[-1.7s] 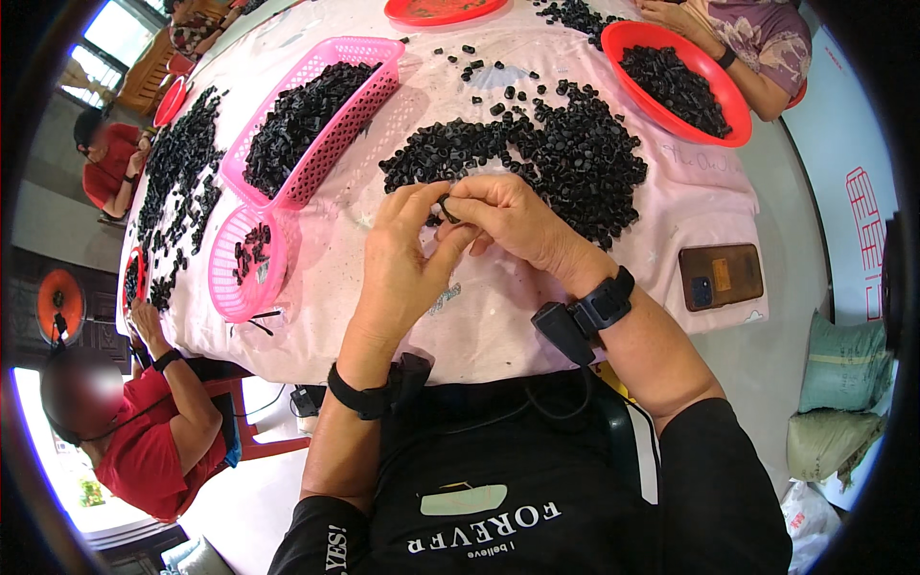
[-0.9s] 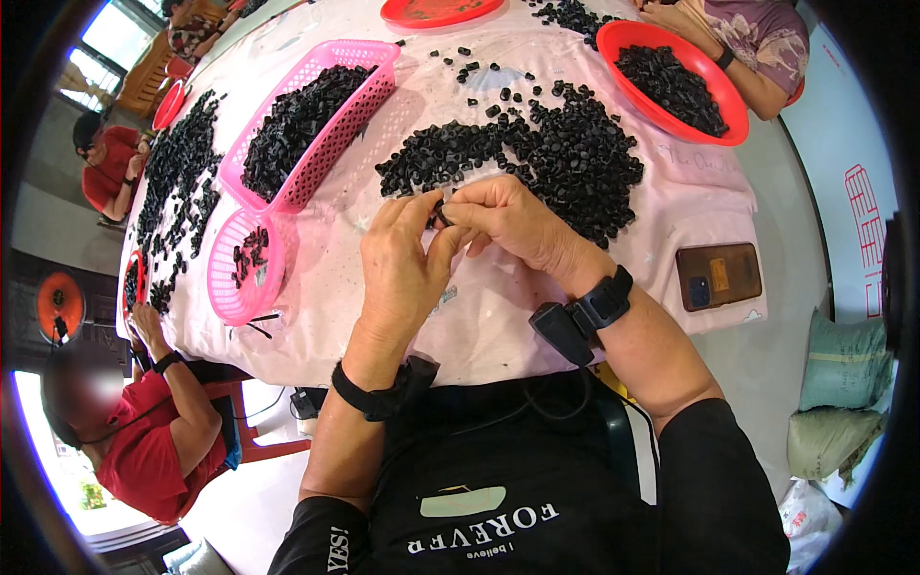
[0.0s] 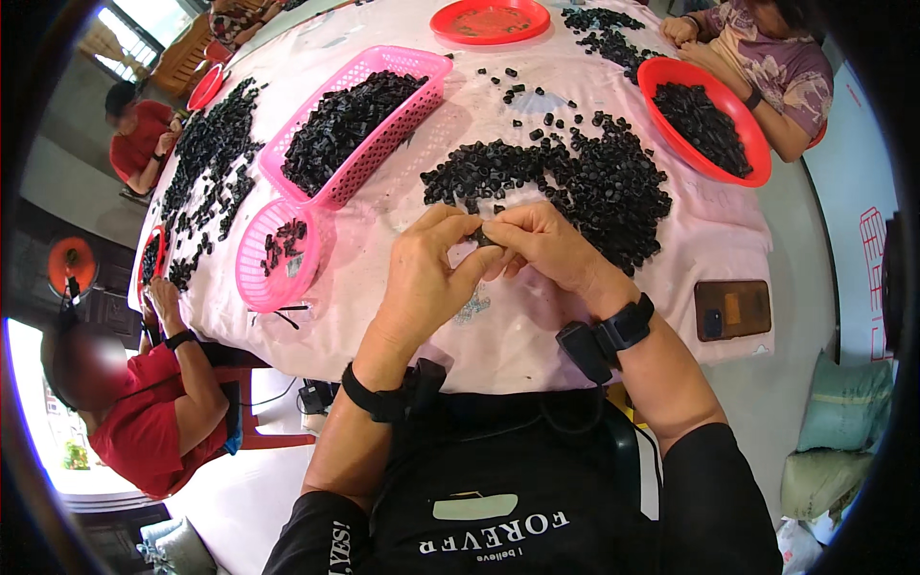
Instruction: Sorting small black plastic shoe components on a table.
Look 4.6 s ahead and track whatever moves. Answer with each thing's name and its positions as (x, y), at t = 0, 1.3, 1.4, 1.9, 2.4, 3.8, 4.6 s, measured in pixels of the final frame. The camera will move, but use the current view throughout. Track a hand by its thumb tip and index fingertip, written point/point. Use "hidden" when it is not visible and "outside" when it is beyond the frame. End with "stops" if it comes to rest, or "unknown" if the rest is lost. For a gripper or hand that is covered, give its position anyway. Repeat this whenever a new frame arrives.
small black plastic insert: hidden (434, 238) (436, 238) (457, 237) (442, 225) (428, 231) (436, 237)
left hand: (487, 249)/(476, 222) (432, 245)/(428, 238) (434, 245)/(428, 238) (454, 242)/(449, 237) (438, 215)/(431, 205) (419, 238)/(419, 231) (424, 238)/(428, 226)
right hand: (484, 227)/(478, 248) (519, 177)/(505, 190) (520, 175)/(505, 187) (477, 249)/(469, 244) (479, 244)/(466, 236) (503, 198)/(491, 211) (487, 223)/(477, 226)

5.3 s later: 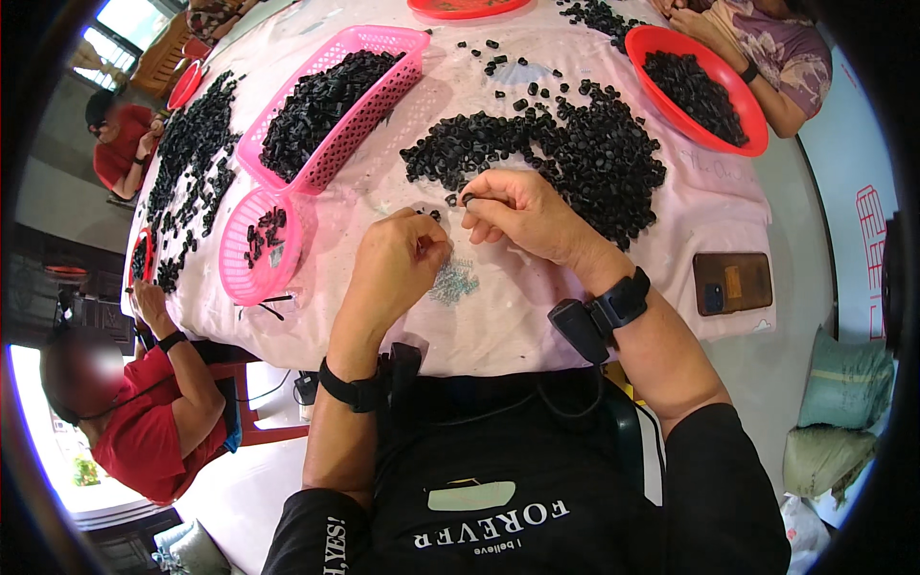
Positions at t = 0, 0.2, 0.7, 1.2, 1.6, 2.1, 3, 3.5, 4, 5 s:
small black plastic insert: hidden hidden hidden hidden hidden hidden (420, 217) (437, 224) (451, 199) hidden
left hand: (441, 250)/(442, 242) (441, 239)/(435, 236) (440, 241)/(438, 237) (438, 211)/(439, 204) (446, 212)/(449, 204) (444, 205)/(442, 204) (401, 212)/(404, 202) (427, 233)/(427, 220) (446, 206)/(446, 196) (472, 223)/(462, 184)

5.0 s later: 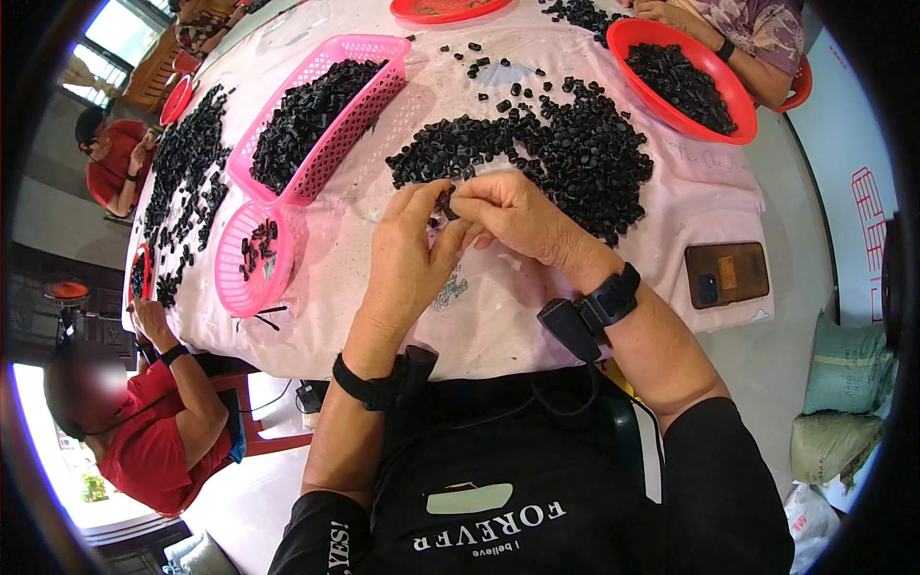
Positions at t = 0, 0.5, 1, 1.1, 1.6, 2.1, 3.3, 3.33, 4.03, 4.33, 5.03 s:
left hand: (460, 226)/(448, 188) (462, 227)/(452, 189) (464, 228)/(451, 192) (465, 229)/(449, 194) (466, 230)/(450, 195) (467, 226)/(451, 192) (470, 224)/(454, 188) (469, 223)/(454, 188) (472, 228)/(453, 195) (438, 203)/(441, 205) (431, 201)/(432, 211)
right hand: (453, 203)/(448, 219) (455, 207)/(457, 228) (457, 207)/(457, 224) (456, 208)/(457, 226) (456, 209)/(461, 231) (459, 205)/(464, 226) (463, 198)/(457, 219) (462, 201)/(456, 222) (460, 207)/(461, 228) (454, 217)/(461, 240) (451, 221)/(455, 239)

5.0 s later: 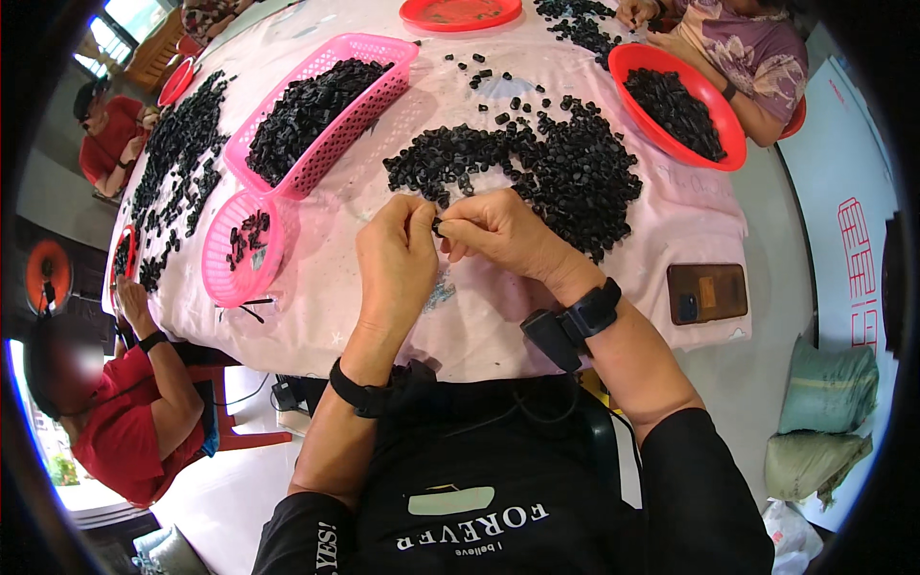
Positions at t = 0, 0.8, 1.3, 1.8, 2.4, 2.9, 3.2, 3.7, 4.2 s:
left hand: (425, 205)/(424, 215) (420, 210)/(430, 199) (422, 214)/(432, 208) (427, 215)/(438, 209) (425, 215)/(437, 206) (424, 214)/(438, 204) (429, 213)/(438, 204) (431, 217)/(448, 182) (455, 231)/(448, 195)
right hand: (443, 226)/(445, 244) (445, 219)/(443, 239) (444, 219)/(442, 237) (445, 221)/(445, 239) (444, 218)/(446, 238) (443, 222)/(445, 239) (445, 220)/(447, 239) (447, 212)/(443, 226) (451, 204)/(443, 215)

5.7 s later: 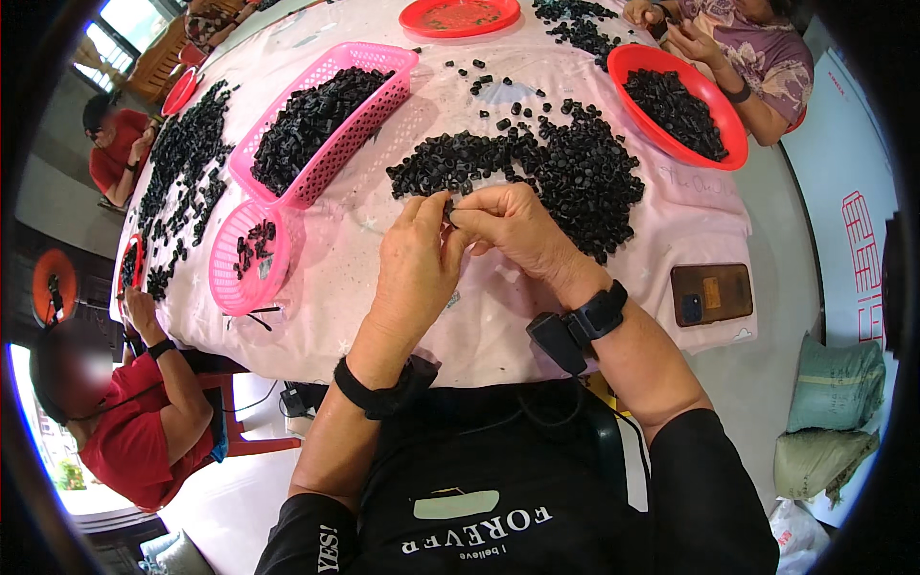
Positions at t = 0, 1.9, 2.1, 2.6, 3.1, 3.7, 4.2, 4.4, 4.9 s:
left hand: (461, 230)/(452, 197) (430, 236)/(421, 222) (430, 232)/(424, 218) (422, 195)/(417, 198) (438, 192)/(436, 200) (424, 200)/(421, 212) (442, 214)/(438, 220) (443, 217)/(440, 219) (479, 178)/(490, 162)
right hand: (453, 216)/(446, 223) (470, 191)/(458, 191) (451, 227)/(440, 229) (479, 183)/(471, 176) (449, 266)/(430, 250) (506, 173)/(499, 169) (455, 222)/(446, 209) (454, 232)/(449, 229) (447, 243)/(450, 242)

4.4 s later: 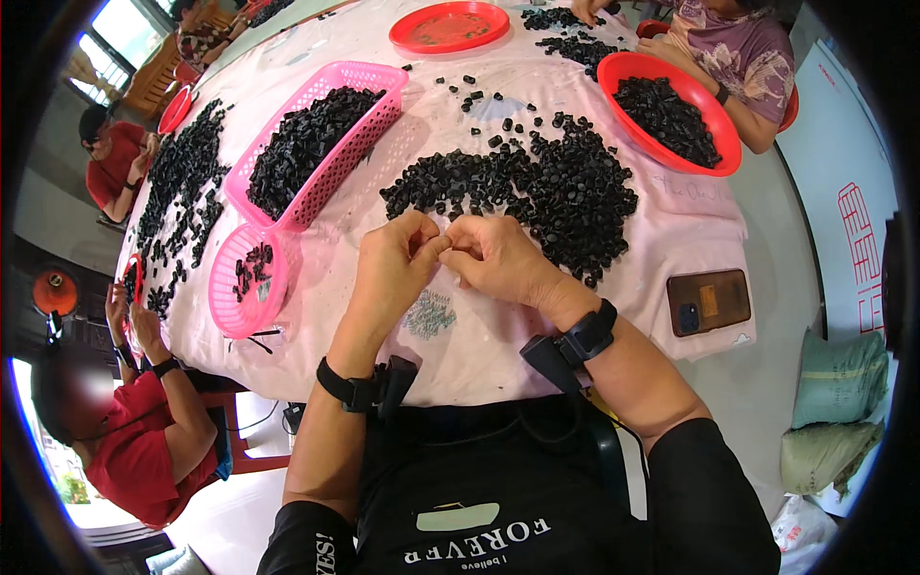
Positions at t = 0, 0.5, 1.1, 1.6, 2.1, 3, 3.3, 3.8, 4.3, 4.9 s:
black plastic buckle piece: hidden hidden hidden (448, 197) (436, 236) (454, 225) (454, 232) (450, 243) stops
tiny metal spring: hidden hidden hidden hidden hidden hidden hidden (436, 257) (429, 239) hidden
left hand: (437, 237)/(434, 239) (472, 197)/(482, 180) (447, 197)/(455, 183) (450, 205)/(447, 192) (434, 247)/(423, 237) (408, 290)/(413, 284) (406, 277)/(409, 273) (431, 265)/(428, 260) (420, 244)/(421, 238) (431, 237)/(429, 230)
right hand: (448, 252)/(444, 249) (442, 263)/(445, 262) (442, 272)/(435, 268) (444, 272)/(441, 269) (451, 241)/(445, 235) (456, 228)/(456, 225) (450, 241)/(449, 236) (441, 254)/(445, 243) (442, 254)/(437, 245) (444, 251)/(436, 248)

